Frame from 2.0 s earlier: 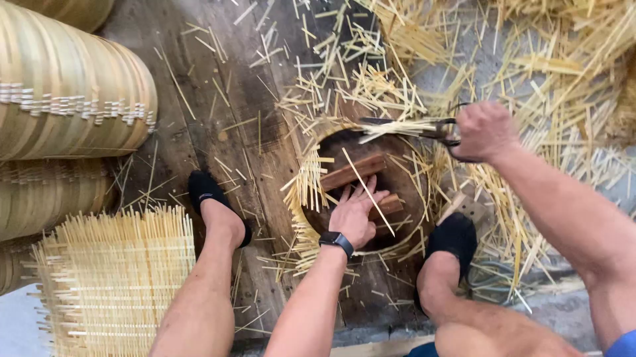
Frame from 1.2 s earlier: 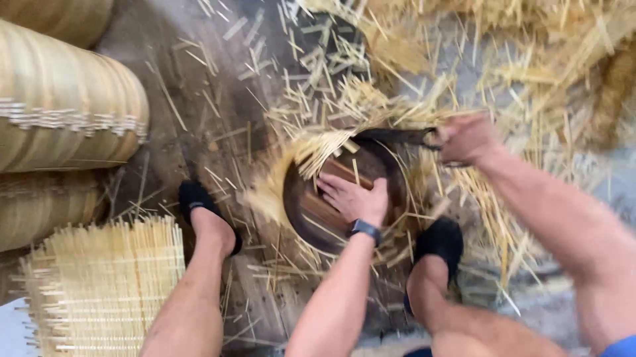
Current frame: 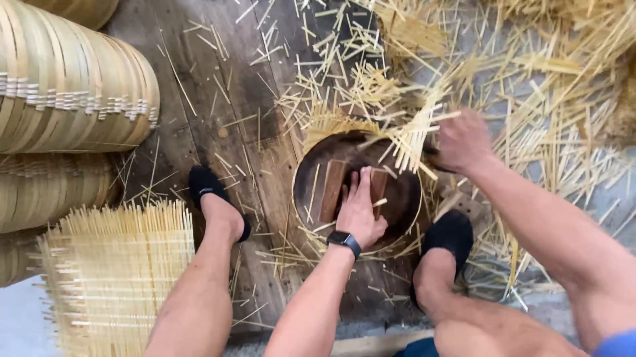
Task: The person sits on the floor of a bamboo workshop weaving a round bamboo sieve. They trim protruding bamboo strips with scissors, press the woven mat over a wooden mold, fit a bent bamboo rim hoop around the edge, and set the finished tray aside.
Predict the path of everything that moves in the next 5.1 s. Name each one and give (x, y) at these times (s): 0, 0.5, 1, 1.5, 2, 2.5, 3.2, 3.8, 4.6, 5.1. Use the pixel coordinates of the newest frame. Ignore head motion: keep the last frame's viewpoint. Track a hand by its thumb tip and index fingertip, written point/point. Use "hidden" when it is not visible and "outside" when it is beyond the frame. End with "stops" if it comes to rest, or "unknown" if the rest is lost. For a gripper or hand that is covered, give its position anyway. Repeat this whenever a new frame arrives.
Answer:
large black scissors: (422, 145) (416, 147) (399, 134) (392, 136) (387, 135) (529, 62) (507, 88) stops
round dark wooden mold: (357, 190) (358, 190) (357, 189) (357, 191) (351, 185) (352, 193) (371, 186) (352, 204) (352, 164) (361, 187)
round woven bamboo tray: (357, 190) (358, 191) (357, 191) (357, 193) (352, 188) (352, 195) (370, 193) (360, 202) (359, 161) (364, 189)
left hand: (378, 217)/(363, 167) (370, 219)/(378, 178) (361, 221)/(382, 196) (345, 236)/(371, 224) (387, 191)/(330, 171) (301, 153)/(296, 158) (340, 132)/(334, 136) (308, 192)/(302, 192) (361, 220)/(358, 221) (304, 192)/(316, 201)
right hand: (453, 132)/(451, 128) (433, 138)/(439, 123) (427, 141)/(447, 138) (429, 150)/(451, 124) (431, 148)/(444, 133) (515, 102)/(575, 80) (420, 171)/(430, 166) (430, 184)/(441, 174) (427, 175)/(432, 180) (348, 185)/(369, 161)

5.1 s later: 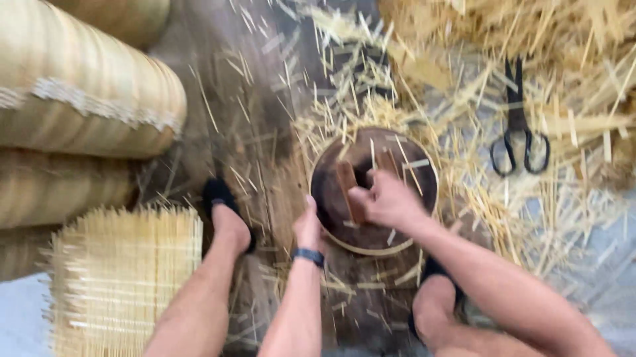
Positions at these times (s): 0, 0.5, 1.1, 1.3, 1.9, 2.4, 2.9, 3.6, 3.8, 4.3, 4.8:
round dark wooden mold: (374, 188) (355, 192) (390, 264) (420, 248) (343, 185) (271, 220) (271, 220) hidden hidden hidden hidden
round woven bamboo tray: (374, 193) (384, 123) (321, 173) (326, 181) outside stops
square woven bamboo mat: (124, 283) (124, 283) (124, 283) (124, 283) (124, 283) (115, 296) (116, 182) (347, 167) (355, 166) (305, 186) (303, 186)
left hand: (307, 199)/(316, 209) (335, 172)/(328, 150) (248, 194)/(263, 193) (312, 235)/(318, 234) (237, 175)/(221, 152) (196, 203)/(191, 183) (192, 237)/(205, 223) (278, 194)/(245, 189) (286, 195)/(284, 189) (251, 209)/(261, 205) (253, 210)/(253, 207)
right hand: (353, 193)/(374, 173) (356, 187)/(369, 162) (458, 241)/(453, 213) (478, 251)/(474, 228) (411, 196)/(399, 188) (404, 222)/(400, 225) (413, 205)/(401, 212) (414, 172)/(414, 162) (422, 173)/(421, 162) outside outside

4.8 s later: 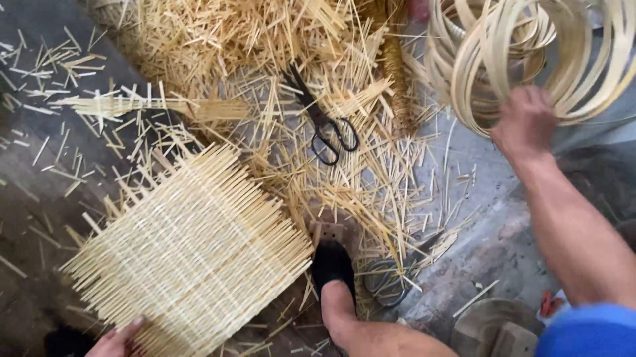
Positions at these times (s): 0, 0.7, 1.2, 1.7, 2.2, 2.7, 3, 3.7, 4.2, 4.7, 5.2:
square woven bamboo mat: (191, 253) (180, 228) (183, 239) (188, 258) stops
bamboo rim hoop: hidden (451, 127) (436, 145) (567, 67) (283, 351) (297, 337) (157, 238) (185, 238) (214, 240) (215, 232) (221, 229)
bunch of bamboo hoops: (547, 55) (440, 131) (432, 153) stops
left hand: (138, 320)/(139, 315) (134, 297)/(122, 294) unknown
right hand: (507, 111)/(508, 107) (475, 195)/(478, 184) (454, 205)/(448, 196) (512, 147)/(508, 146) outside (167, 336)/(160, 334) (210, 194)/(187, 183) (237, 205)/(237, 186) (246, 201)/(245, 193) (251, 201)/(254, 193) (258, 201)/(262, 196)

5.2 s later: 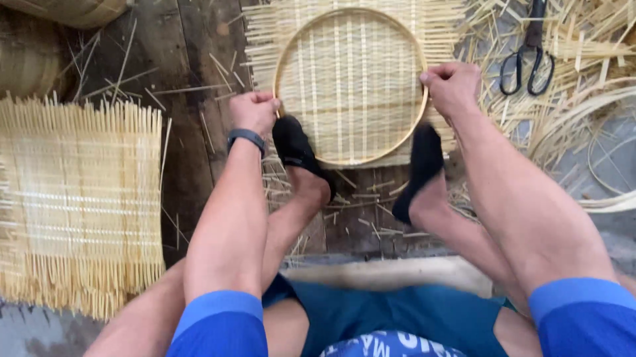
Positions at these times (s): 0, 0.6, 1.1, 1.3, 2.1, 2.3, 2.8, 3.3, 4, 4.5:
round dark wooden mold: hidden hidden hidden hidden hidden hidden hidden hidden (356, 95) (364, 115)
square woven bamboo mat: (351, 84) (360, 85) (357, 103) (356, 101) (350, 113) (347, 115) (348, 112) (358, 84) (354, 51) (370, 115)
bamboo rim hoop: (351, 87) (360, 97) (358, 114) (356, 111) (349, 117) (346, 119) (350, 113) (359, 86) (354, 71) (363, 115)
left hand: (278, 103)/(275, 100) (328, 18)/(326, 17) (338, 24)/(333, 38) (340, 17)/(328, 43) (344, 25)/(330, 48) (327, 28)/(319, 37) (288, 43)/(288, 71) (270, 70)/(269, 80) (227, 79)/(248, 73) (337, 106)/(300, 63)
right hand: (424, 79)/(428, 78) (332, 164)/(322, 130) (365, 30)/(361, 30) (370, 27)/(367, 38) (405, 30)/(395, 40) (391, 13)/(378, 20) (325, 18)/(328, 24) (587, 65)/(592, 65) (464, 62)/(450, 67) (468, 107)/(459, 107)

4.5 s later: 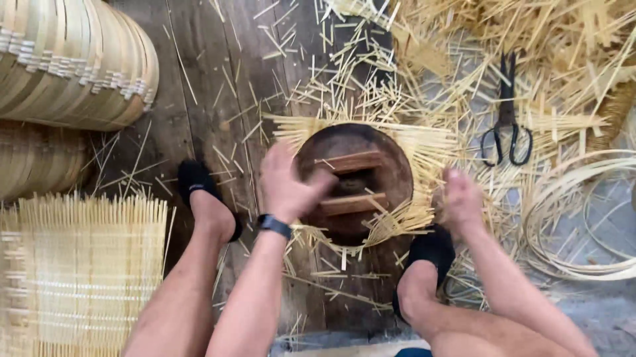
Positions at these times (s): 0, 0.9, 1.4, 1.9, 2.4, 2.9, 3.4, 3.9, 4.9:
large black scissors: (507, 114) (489, 151) (412, 151) (419, 140) (412, 147) (412, 145) (402, 140) (396, 148) (403, 151)
round dark wooden mold: (352, 183) (334, 171) (334, 176) (340, 174) (340, 185) stops
square woven bamboo mat: (358, 183) (338, 174) (334, 179) (339, 177) (338, 187) (342, 185) stops
bamboo rim hoop: (352, 183) (334, 171) (334, 176) (339, 175) (339, 186) stops
left hand: (326, 179)/(293, 143) (336, 199)/(321, 146) (369, 177)/(322, 143) (371, 196)/(345, 145) (360, 212)/(359, 156) (372, 196)/(327, 145) (367, 214)/(352, 149) (381, 197)/(367, 173) (374, 206)/(348, 155)
right hand: (454, 169)/(447, 167) (467, 184)/(486, 184) (432, 159)/(443, 162) (435, 152)/(449, 150) (434, 159)/(449, 148) (427, 154)/(440, 148) (418, 146)/(433, 142) (409, 154)/(424, 143) (414, 155)/(427, 145)

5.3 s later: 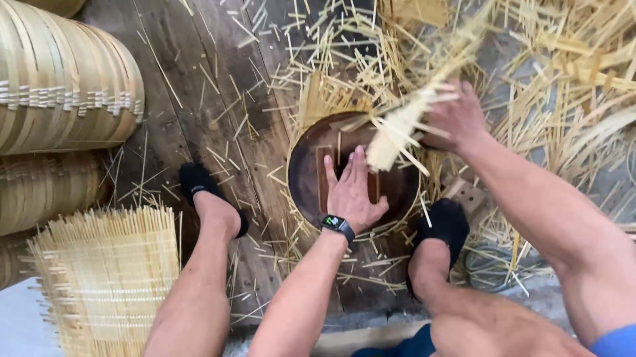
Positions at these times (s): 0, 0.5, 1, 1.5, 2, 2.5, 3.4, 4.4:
large black scissors: (417, 134) (423, 137) (405, 133) (418, 141) (401, 133) (388, 119) (419, 136) (469, 84)
round dark wooden mold: (354, 173) (355, 177) (358, 178) (354, 175) (355, 181) (356, 175) (354, 177) (355, 190)
square woven bamboo mat: (354, 173) (355, 177) (358, 178) (354, 176) (355, 182) (356, 176) (354, 178) (355, 191)
bamboo rim hoop: (354, 173) (355, 177) (358, 178) (354, 175) (355, 181) (356, 175) (354, 177) (355, 190)
left hand: (383, 202)/(355, 150) (374, 206)/(371, 162) (373, 209)/(380, 171) (373, 205)/(381, 172) (373, 208)/(382, 176) (370, 215)/(383, 186) (379, 171)/(335, 142) (378, 167)/(370, 147)
right hand: (441, 119)/(447, 112) (458, 116)/(456, 116) (451, 129)/(446, 121) (460, 156)/(473, 138) (456, 133)/(466, 130) (447, 120)/(447, 108) (448, 148)/(468, 142) (475, 113)/(509, 113)

